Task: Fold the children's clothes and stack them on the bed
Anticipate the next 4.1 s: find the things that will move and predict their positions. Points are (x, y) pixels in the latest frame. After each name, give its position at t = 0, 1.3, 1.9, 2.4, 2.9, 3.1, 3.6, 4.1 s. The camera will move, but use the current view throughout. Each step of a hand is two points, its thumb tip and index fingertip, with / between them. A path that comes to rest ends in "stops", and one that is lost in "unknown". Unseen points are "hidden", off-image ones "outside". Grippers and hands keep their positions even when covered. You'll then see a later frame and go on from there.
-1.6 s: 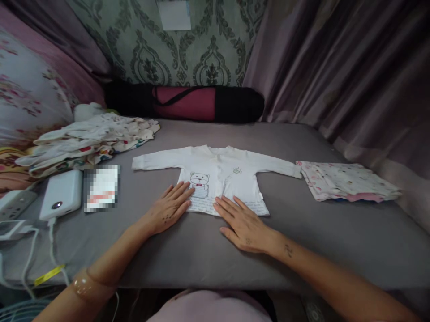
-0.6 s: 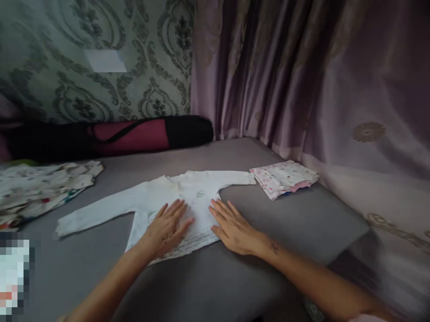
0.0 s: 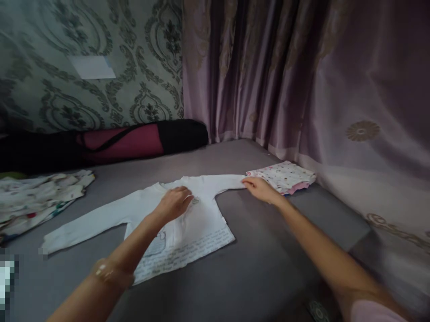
left hand: (193, 197)/(194, 198) (214, 192)/(204, 178) (211, 192)/(206, 179) (204, 190)/(200, 176) (207, 186)/(206, 179) (210, 188)/(206, 177) (213, 191)/(207, 180) (161, 173)/(172, 182)
right hand: (244, 184)/(238, 184) (240, 159)/(243, 161) unknown

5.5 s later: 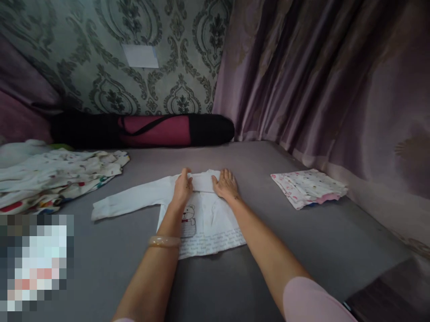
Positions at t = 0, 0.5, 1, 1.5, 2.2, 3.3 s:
left hand: (190, 180)/(192, 172) (188, 180)/(192, 179) (189, 181)/(193, 178) (189, 182)/(195, 179) (189, 184)/(193, 178) (206, 185)/(199, 176)
right hand: (214, 176)/(223, 170) (214, 175)/(221, 170) (230, 174)/(230, 177) (231, 175)/(229, 173) (233, 176)/(229, 173) (227, 188)/(226, 177)

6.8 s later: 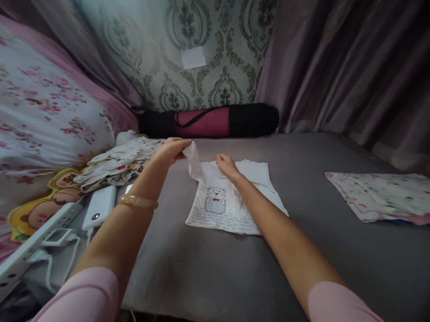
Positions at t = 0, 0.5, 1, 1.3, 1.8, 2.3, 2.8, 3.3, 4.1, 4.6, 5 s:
left hand: (195, 140)/(190, 144) (216, 145)/(219, 148) (219, 173)/(213, 164) (221, 174)/(214, 164) (222, 167)/(221, 162) (226, 174)/(225, 165) (222, 178)/(221, 168) (227, 199)/(227, 183) (212, 228)/(215, 207) (194, 229)/(205, 220) (190, 225)/(205, 217)
right hand: (217, 157)/(213, 158) (253, 153)/(236, 159) (242, 164)/(240, 162) (250, 169)/(248, 166) (234, 169)/(234, 163) (230, 172)/(230, 166) (248, 176)/(246, 167) (249, 198)/(244, 184) (275, 222)/(266, 211) (293, 241)/(283, 225) (300, 238)/(280, 226)

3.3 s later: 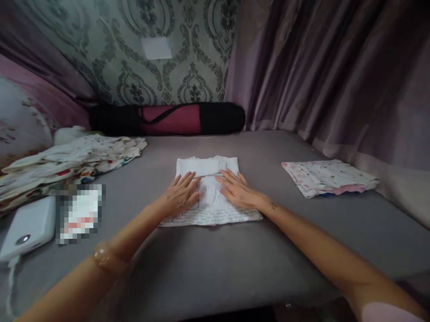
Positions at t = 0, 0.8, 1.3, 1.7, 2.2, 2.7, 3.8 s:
white long-sleeved baby shirt: (208, 190) (208, 190) (208, 190) (208, 191) (208, 190) (209, 187) (210, 168)
left hand: (200, 193)/(200, 178) (184, 225)/(188, 203) (166, 228)/(177, 218) (161, 226)/(177, 214) (161, 220)/(176, 214) (164, 209)/(173, 205) (180, 164)/(175, 169)
right hand: (221, 190)/(216, 178) (243, 208)/(236, 199) (258, 222)/(250, 210) (263, 218)/(247, 211) (259, 212)/(247, 209) (257, 201)/(245, 200) (243, 164)/(243, 168)

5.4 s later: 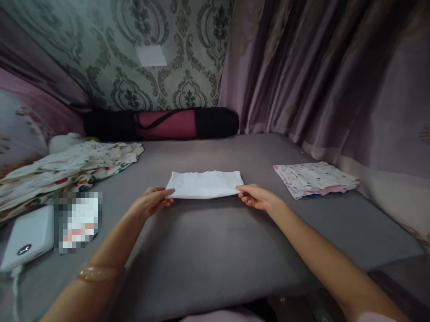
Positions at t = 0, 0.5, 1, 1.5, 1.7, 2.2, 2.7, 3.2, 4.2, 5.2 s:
white long-sleeved baby shirt: (205, 184) (209, 194) stops
left hand: (178, 192)/(175, 192) (179, 195)/(179, 192) (206, 198)/(203, 184) (194, 198)/(187, 185) (193, 199)/(186, 186) (183, 194)/(179, 185) (181, 199)/(178, 187) (173, 199)/(175, 188) (182, 203)/(181, 189) (185, 206)/(180, 191)

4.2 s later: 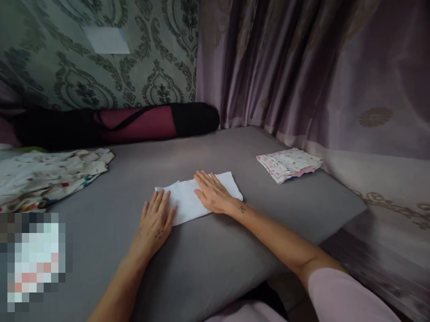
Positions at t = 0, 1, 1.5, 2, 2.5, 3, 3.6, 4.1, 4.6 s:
left hand: (173, 208)/(170, 194) (177, 211)/(168, 196) (161, 203)/(157, 194) (163, 187)/(161, 192) (176, 192)/(177, 186) (188, 197)/(183, 185) (179, 199)/(173, 187) (176, 187)/(173, 185) (175, 187)/(173, 185)
right hand: (194, 193)/(193, 178) (218, 187)/(218, 176) (202, 192)/(199, 179) (202, 193)/(200, 181) (198, 189)/(195, 178) (203, 190)/(197, 177) (220, 188)/(216, 176) (215, 177)/(211, 174) (219, 178)/(215, 176)

